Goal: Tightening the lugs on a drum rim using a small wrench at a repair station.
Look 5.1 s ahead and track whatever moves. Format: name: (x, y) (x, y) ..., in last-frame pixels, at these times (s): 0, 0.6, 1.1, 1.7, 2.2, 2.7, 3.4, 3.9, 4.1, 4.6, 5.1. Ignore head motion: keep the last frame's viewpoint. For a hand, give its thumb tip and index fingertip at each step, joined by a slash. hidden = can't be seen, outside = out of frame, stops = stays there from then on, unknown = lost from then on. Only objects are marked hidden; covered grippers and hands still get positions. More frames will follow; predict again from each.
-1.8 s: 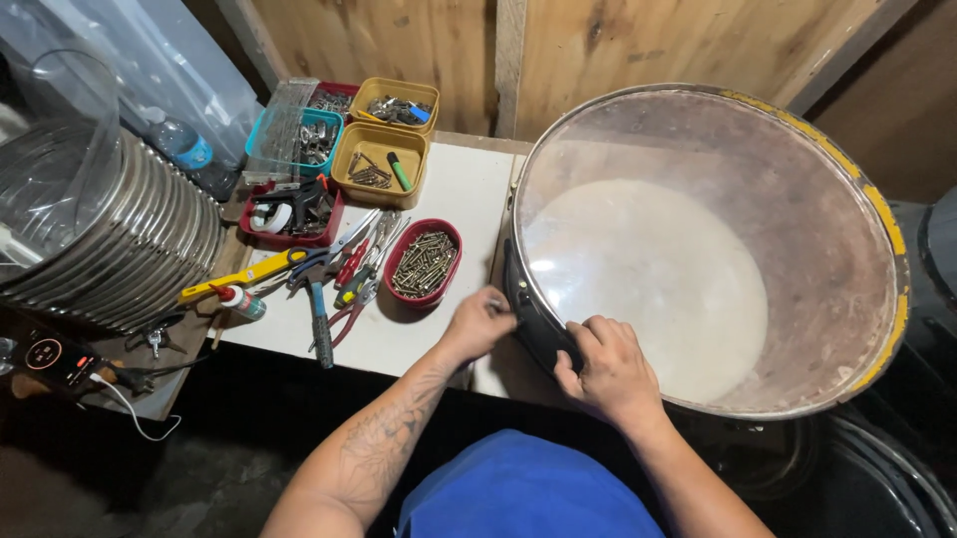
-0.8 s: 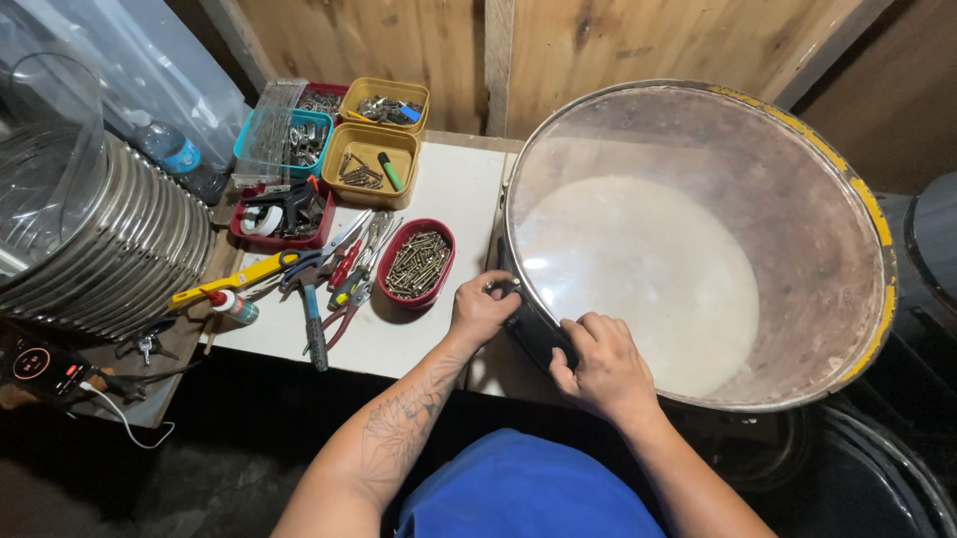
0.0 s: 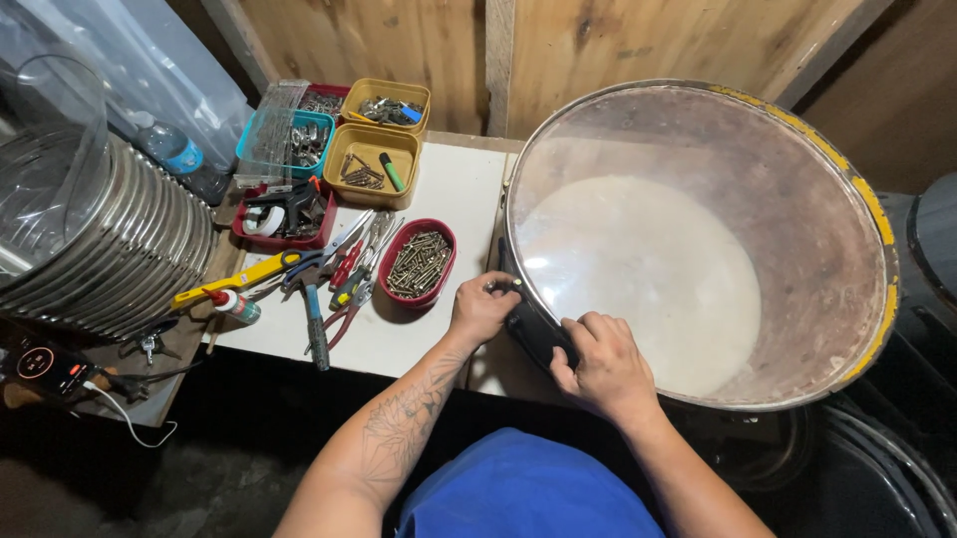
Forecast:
large drum with clear head and yellow-marked rim: (695, 248) (695, 248) (698, 249) (683, 244) (676, 235) (651, 223) (660, 210) stops
small silver wrench: (501, 288) (501, 287) (488, 287) (487, 222) (490, 234) (510, 307) (476, 328) (496, 284) (498, 279) (499, 271) (499, 268)
left hand: (517, 298)/(516, 284) (518, 297)/(511, 281) (507, 299)/(505, 283) (518, 224)/(502, 217) (518, 238)/(501, 229) (553, 311)/(512, 300) (477, 333)/(484, 319) (499, 283)/(503, 281) (502, 282)/(503, 277) (506, 276)/(493, 264) (506, 276)/(487, 246)
right hand: (556, 350)/(564, 325) (556, 349)/(565, 324) (601, 364)/(604, 342) (779, 418)/(801, 422) (772, 389)/(805, 400) (838, 291)/(845, 291) (545, 314)/(551, 299) (541, 317)/(545, 308) stops

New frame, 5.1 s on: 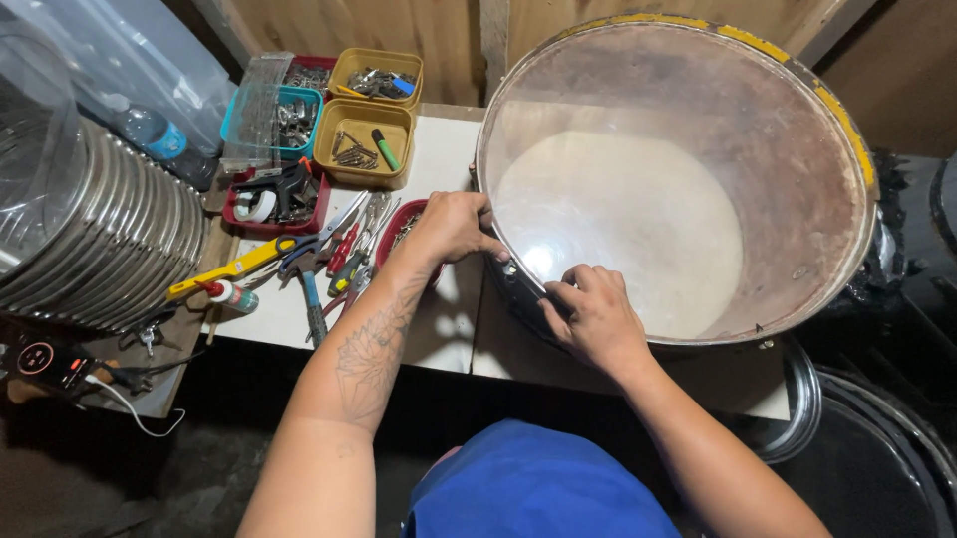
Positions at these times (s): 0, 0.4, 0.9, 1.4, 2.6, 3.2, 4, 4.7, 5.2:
small silver wrench: (498, 253) (494, 272) (520, 320) (487, 273) (533, 313) (495, 263) (494, 279) (497, 261) (512, 320)
left hand: (506, 262)/(485, 230) (496, 270)/(474, 273) (513, 282)/(530, 289) (490, 277)/(492, 264) (532, 286)/(528, 293) (499, 260)/(500, 259) (506, 281)/(505, 277) (502, 258)/(499, 257) (526, 292)/(517, 283)

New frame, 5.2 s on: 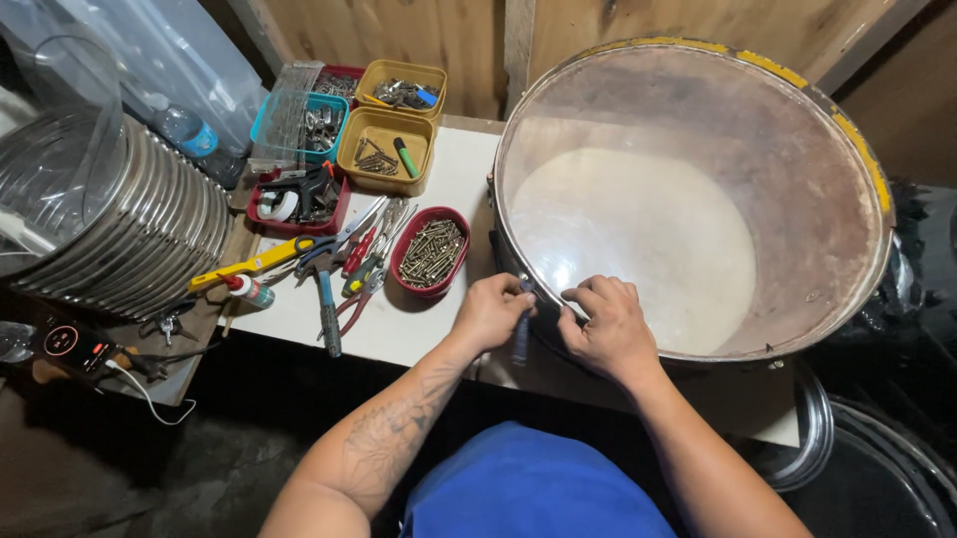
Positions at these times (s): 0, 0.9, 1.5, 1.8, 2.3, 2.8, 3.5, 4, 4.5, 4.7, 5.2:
small silver wrench: (522, 329) (524, 326) (509, 273) (506, 325) (509, 289) (508, 285) (506, 282) (505, 284) (505, 285) (493, 293) (480, 323)
left hand: (537, 301)/(529, 292) (536, 291)/(530, 301) (516, 269)/(516, 270) (533, 300)/(525, 307) (525, 291)/(520, 280) (523, 290)/(518, 277) (521, 292)/(515, 278) (523, 291)/(516, 284) (520, 295)/(513, 283) (509, 301)/(506, 291) (478, 330)/(481, 325)
right hand: (563, 310)/(564, 300) (563, 307)/(564, 299) (563, 309)/(566, 300) (564, 309)/(565, 300) (562, 309)/(565, 301) (565, 310)/(566, 302) (563, 309)/(566, 301) (562, 309)/(565, 301) (563, 310)/(566, 302) (556, 313)/(564, 304) (575, 342)/(579, 325)

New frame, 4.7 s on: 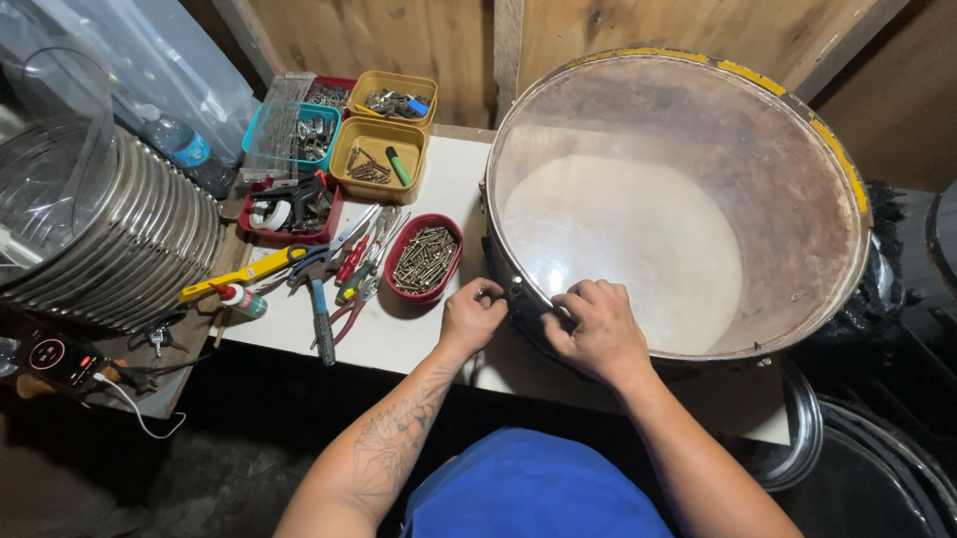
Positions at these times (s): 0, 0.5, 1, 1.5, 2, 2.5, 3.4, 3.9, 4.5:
large drum with clear head and yellow-marked rim: (673, 208) (672, 215) (685, 221) stops
small silver wrench: (486, 297) (473, 327) (488, 311) (508, 284) (513, 276) (512, 296) (508, 283) (517, 329) (510, 290)
left hand: (502, 304)/(499, 294) (472, 334)/(475, 329) (485, 317)/(496, 305) (512, 290)/(516, 279) (519, 275)/(521, 270) (512, 291)/(510, 291) (510, 284)/(514, 280) (532, 317)/(526, 313) (511, 288)/(514, 285)
right hand: (549, 315)/(557, 306) (568, 343)/(571, 326) (688, 337)/(699, 340) (548, 313)/(553, 301) (546, 315)/(550, 296) (548, 310)/(552, 294) (559, 313)/(552, 296) stops

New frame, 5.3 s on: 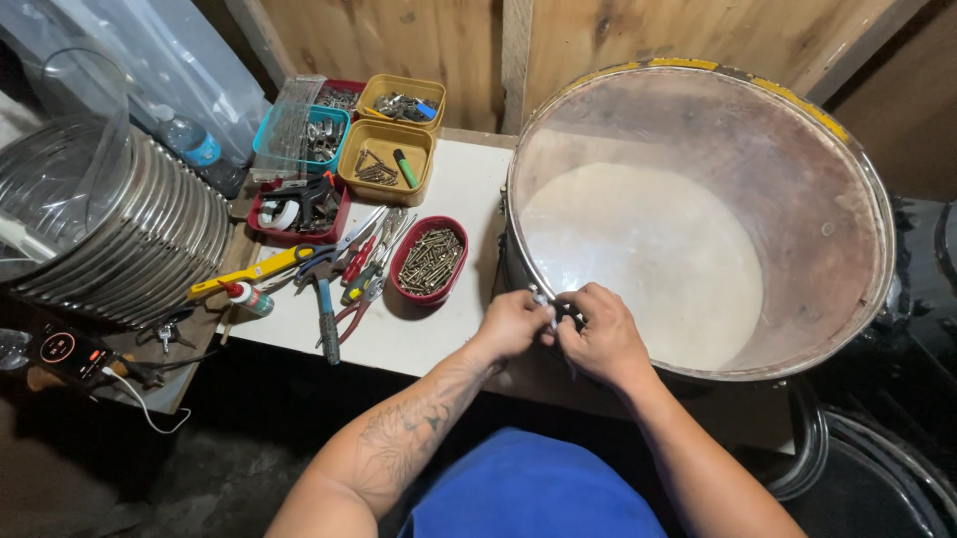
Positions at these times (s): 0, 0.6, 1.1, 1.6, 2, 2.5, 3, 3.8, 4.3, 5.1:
small silver wrench: (552, 323) (518, 283) (519, 279) (540, 334) (518, 299) (518, 284) (522, 301) (551, 329) (512, 289) (520, 278)
left hand: (559, 315)/(549, 319) (521, 281)/(520, 279) (523, 274)/(523, 269) (542, 304)/(535, 307) (523, 295)/(524, 294) (520, 283)/(522, 282) (535, 302)/(531, 299) (555, 309)/(546, 311) (521, 294)/(521, 286) (523, 276)/(528, 277)

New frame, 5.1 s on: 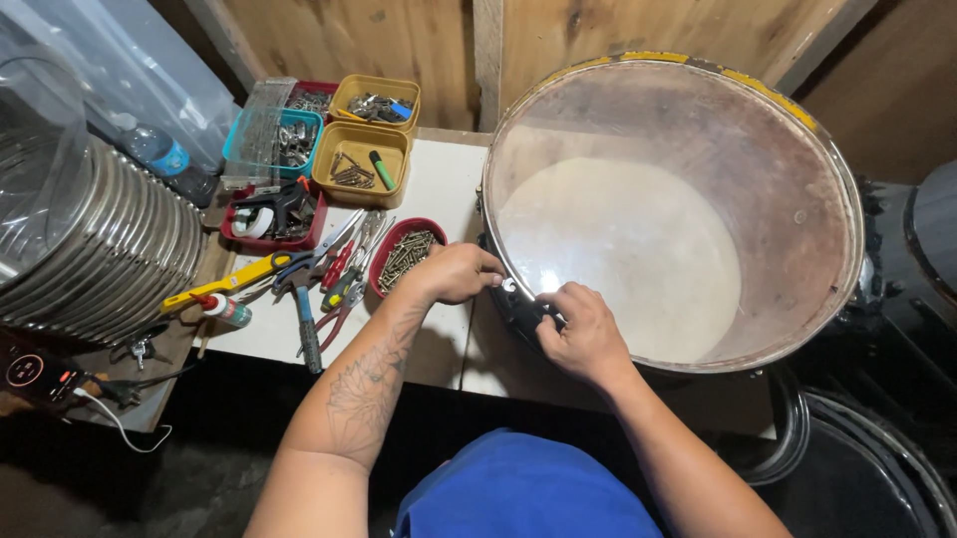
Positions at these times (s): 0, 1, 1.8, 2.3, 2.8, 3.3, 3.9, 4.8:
large drum with clear head and yellow-marked rim: (667, 215) (665, 212) (657, 215) (665, 217) (668, 215) (650, 204) stops
small silver wrench: (498, 279) (497, 321) (495, 272) (512, 358) (504, 281) (542, 326) (537, 326) (514, 304)
left hand: (501, 277)/(507, 278) (510, 301)/(515, 300) (494, 277)/(498, 273) (544, 346)/(540, 339) (505, 295)/(516, 263) (538, 338)/(544, 302) (537, 339)/(549, 296) (511, 318)/(531, 279)
right hand: (546, 320)/(536, 301) (549, 300)/(544, 285) (553, 296)/(552, 282) (549, 307)/(549, 294) (534, 329)/(552, 309) (595, 380)/(598, 373) (549, 330)/(557, 343) (539, 317)/(552, 323)

